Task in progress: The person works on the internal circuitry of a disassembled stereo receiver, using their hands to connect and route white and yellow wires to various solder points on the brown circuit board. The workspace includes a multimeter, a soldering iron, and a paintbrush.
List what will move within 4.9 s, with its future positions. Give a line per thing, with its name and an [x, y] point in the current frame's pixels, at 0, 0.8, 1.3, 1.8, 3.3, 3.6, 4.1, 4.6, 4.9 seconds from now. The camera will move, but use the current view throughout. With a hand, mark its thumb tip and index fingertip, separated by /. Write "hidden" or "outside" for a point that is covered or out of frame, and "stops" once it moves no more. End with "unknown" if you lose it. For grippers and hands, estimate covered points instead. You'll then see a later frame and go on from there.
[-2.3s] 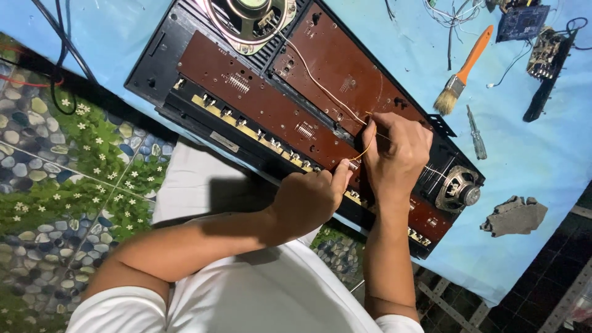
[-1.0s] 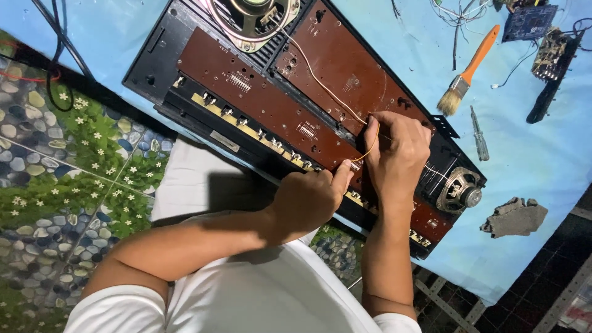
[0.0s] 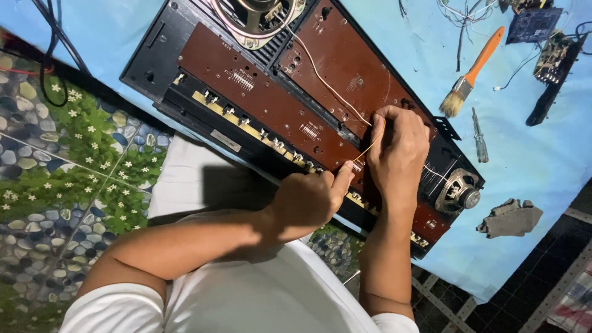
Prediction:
short yellow wire: [371, 146] [370, 144] [372, 141] [371, 142] [379, 147] [379, 147] [380, 152] [380, 162] [378, 160]
right hand: [380, 113]/[378, 118] [381, 111]/[379, 119] [379, 112]/[377, 119] [380, 112]/[378, 118] [393, 123]/[395, 122] [388, 121]/[391, 121] [389, 126]/[391, 124] [374, 136]/[377, 134] [368, 132]/[369, 132]

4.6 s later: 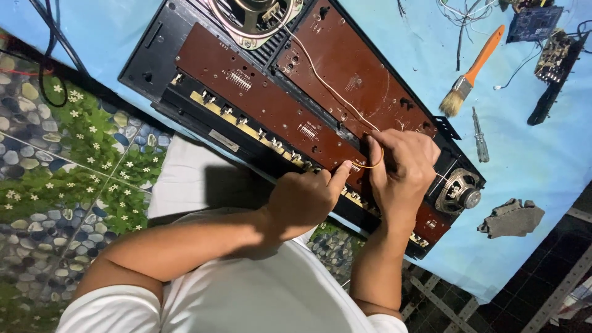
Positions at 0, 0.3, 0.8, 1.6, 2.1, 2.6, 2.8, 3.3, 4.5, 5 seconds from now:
short yellow wire: [377, 163] [375, 161] [373, 161] [372, 159] [376, 162] [377, 154] [377, 151] [374, 149] [376, 146] [376, 144]
right hand: [372, 137]/[374, 135] [365, 133]/[367, 133] [365, 132]/[365, 134] [361, 129]/[362, 132] [366, 131]/[366, 133] [381, 125]/[383, 125] [378, 121]/[378, 121] [374, 115]/[373, 116] [379, 115]/[380, 113] [383, 111]/[382, 113]

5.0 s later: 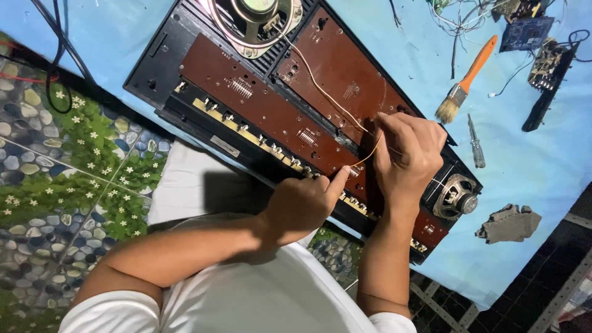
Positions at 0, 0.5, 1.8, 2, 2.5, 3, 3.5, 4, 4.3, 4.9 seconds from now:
short yellow wire: [375, 149] [375, 147] [362, 142] stops
right hand: [381, 117]/[380, 119] [382, 116]/[385, 117] [359, 112]/[356, 105] [359, 113]/[356, 105] [359, 112]/[356, 107] [359, 111]/[356, 107] [355, 110]/[352, 107] stops

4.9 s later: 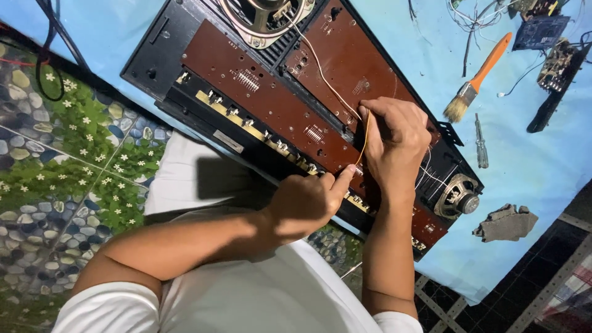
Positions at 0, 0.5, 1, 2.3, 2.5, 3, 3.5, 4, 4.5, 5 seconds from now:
short yellow wire: [366, 139] [362, 139] [359, 137] [368, 139] [367, 138] [363, 137] [362, 138] [365, 143] [362, 146] [374, 149]
right hand: [363, 106]/[364, 106] [359, 106]/[360, 104] [360, 105]/[361, 104] [366, 107]/[368, 111] [367, 107]/[368, 111] [367, 105]/[366, 110] [365, 109]/[363, 112] [366, 128]/[359, 114] [373, 130]/[356, 108] [380, 132]/[366, 110]

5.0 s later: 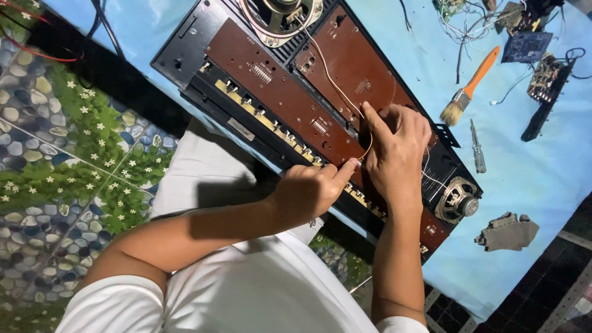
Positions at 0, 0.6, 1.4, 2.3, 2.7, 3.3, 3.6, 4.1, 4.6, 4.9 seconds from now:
short yellow wire: [371, 139] [364, 114] stops
thin pinkish-white wire piece: hidden hidden hidden [461, 8] [505, 21] [415, 83] [357, 165] [344, 180] [337, 187] [342, 192]
left hand: [337, 176]/[354, 158] [314, 215]/[325, 210] [262, 172]/[251, 187] [269, 168]/[259, 184] [271, 175]/[258, 190] [319, 149]/[317, 97] [345, 160]/[354, 152] [299, 182]/[299, 175] [279, 178]/[271, 181] [278, 183]/[280, 183]
right hand: [376, 127]/[362, 107] [401, 145]/[397, 113] [487, 95]/[502, 71] [467, 22]/[472, 20] [516, 31]/[518, 27] [429, 102]/[429, 97] [367, 172]/[361, 168] [384, 188]/[382, 180] [384, 199]/[391, 196] [394, 198]/[401, 195]

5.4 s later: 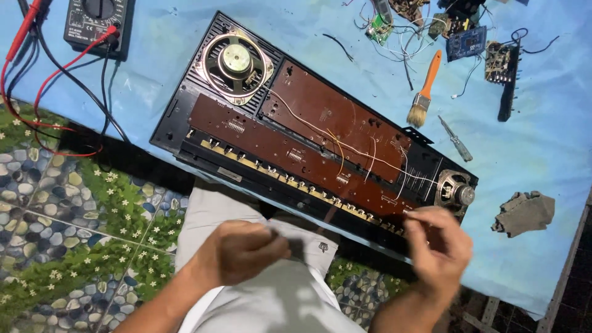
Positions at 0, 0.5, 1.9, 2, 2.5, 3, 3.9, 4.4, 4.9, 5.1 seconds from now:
thin pinkish-white wire piece: [340, 227] [333, 253] [366, 158] [366, 158] [358, 156] [362, 179] [356, 179] [350, 171] stops
left hand: [286, 246]/[274, 253] [310, 262]/[307, 260] [289, 196]/[301, 182] [289, 196]/[300, 183] [291, 192]/[299, 175] [306, 191]/[314, 176] [292, 193]/[300, 178] [290, 195]/[303, 179] [295, 197]/[303, 178] [296, 196]/[304, 178]
right hand: [406, 224]/[411, 218] [347, 227]/[344, 214] [338, 172]/[336, 173] [337, 172]/[335, 174] [337, 167]/[334, 169] [343, 186]/[340, 193] [329, 177]/[329, 179] [326, 174]/[325, 177] [325, 173]/[324, 170] [325, 173]/[324, 171]

